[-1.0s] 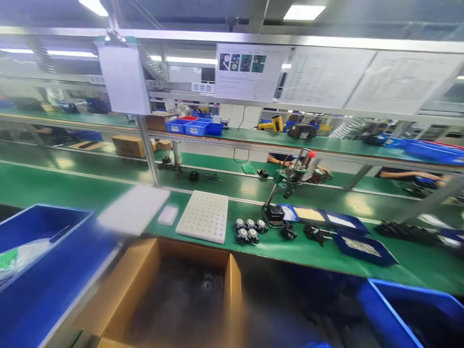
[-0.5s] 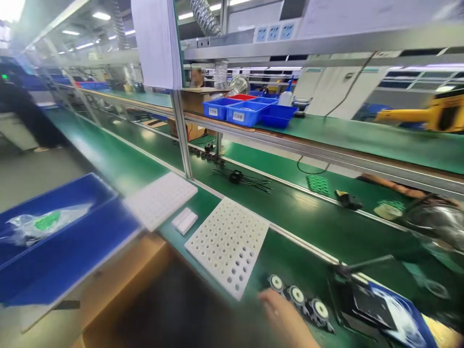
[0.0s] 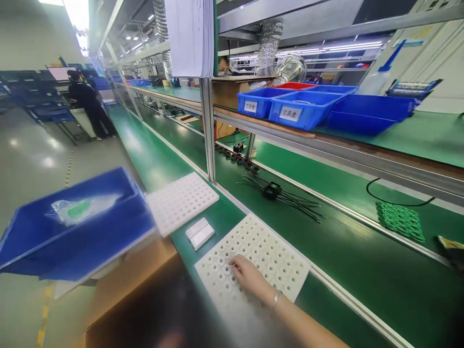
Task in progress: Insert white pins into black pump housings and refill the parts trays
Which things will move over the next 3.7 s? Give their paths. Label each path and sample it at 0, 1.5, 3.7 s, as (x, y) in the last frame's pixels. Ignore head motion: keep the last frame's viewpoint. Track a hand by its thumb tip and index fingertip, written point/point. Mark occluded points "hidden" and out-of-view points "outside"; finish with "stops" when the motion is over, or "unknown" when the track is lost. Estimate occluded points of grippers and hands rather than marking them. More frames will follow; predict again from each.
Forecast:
white plastic-wrapped pack: (196, 228) (192, 231) outside
left hand: (168, 324)/(166, 306) (185, 240)/(175, 226) outside
right hand: (218, 271)/(211, 270) (227, 188)/(226, 192) unknown

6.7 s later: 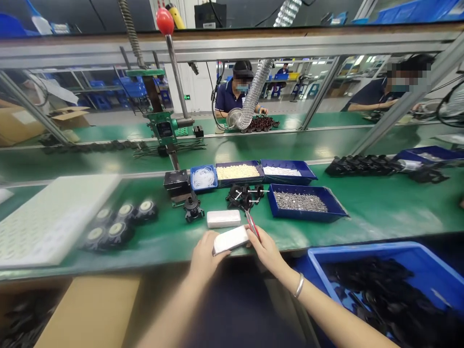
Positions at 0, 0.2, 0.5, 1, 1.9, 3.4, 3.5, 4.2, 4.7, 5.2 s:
white plastic-wrapped pack: (231, 240) (236, 241) (227, 239) (224, 230) (218, 231) stops
red utility knife: (253, 227) (258, 229) (248, 229) (240, 212) hidden (230, 219) (236, 218) hidden hidden hidden
left hand: (208, 252)/(203, 240) (201, 249)/(207, 241) (201, 251)/(200, 237) (201, 244)/(193, 229) (199, 242)/(195, 229) (199, 243)/(195, 229) (198, 243)/(195, 229) (206, 242)/(188, 210) (207, 245)/(189, 206) (206, 244)/(189, 206)
right hand: (230, 234)/(225, 231) (228, 241)/(227, 231) (221, 244)/(220, 231) (229, 220)/(231, 228) (218, 224)/(199, 223) (229, 225)/(215, 225) (233, 225)/(218, 224) (218, 208)/(202, 207) (214, 208)/(198, 207) (212, 207)/(194, 206)

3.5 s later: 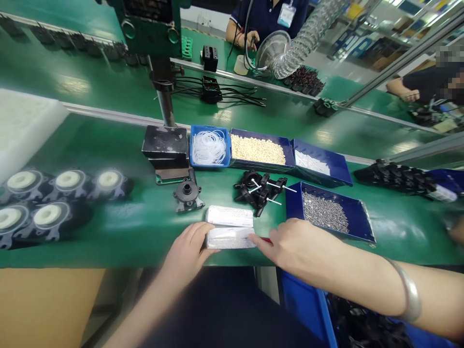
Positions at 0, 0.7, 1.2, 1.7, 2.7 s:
white plastic-wrapped pack: (230, 217) (228, 218) (226, 219) (225, 221) (229, 226)
left hand: (197, 249)/(195, 231) (209, 254)/(190, 204) (209, 255)/(193, 199) (208, 254)/(193, 198) (201, 246)/(202, 213)
right hand: (256, 247)/(233, 238) (240, 217)/(216, 210) (234, 216)/(209, 209) (232, 213)/(204, 206) unknown

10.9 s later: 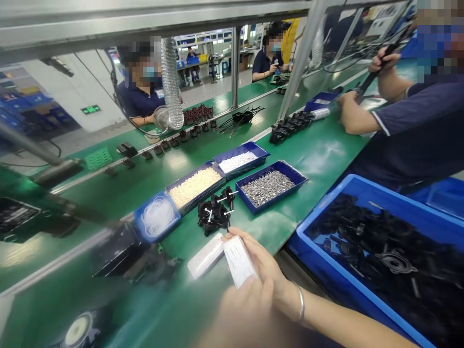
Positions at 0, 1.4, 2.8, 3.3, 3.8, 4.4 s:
white plastic-wrapped pack: (240, 262) (265, 253) (263, 254) (243, 250) (232, 249) (229, 248)
white plastic-wrapped pack: (206, 256) (215, 260) (208, 266) (199, 243) (195, 250) (195, 250)
left hand: (240, 295)/(250, 286) (200, 260)/(191, 252) (189, 267)/(183, 247) (204, 266)/(194, 243) (205, 280)/(205, 252) (208, 265)/(214, 262)
right hand: (225, 243)/(212, 232) (233, 230)/(226, 224) (234, 230)/(226, 225) (222, 231)/(223, 225) (218, 241)/(216, 228) (213, 162)/(215, 158)

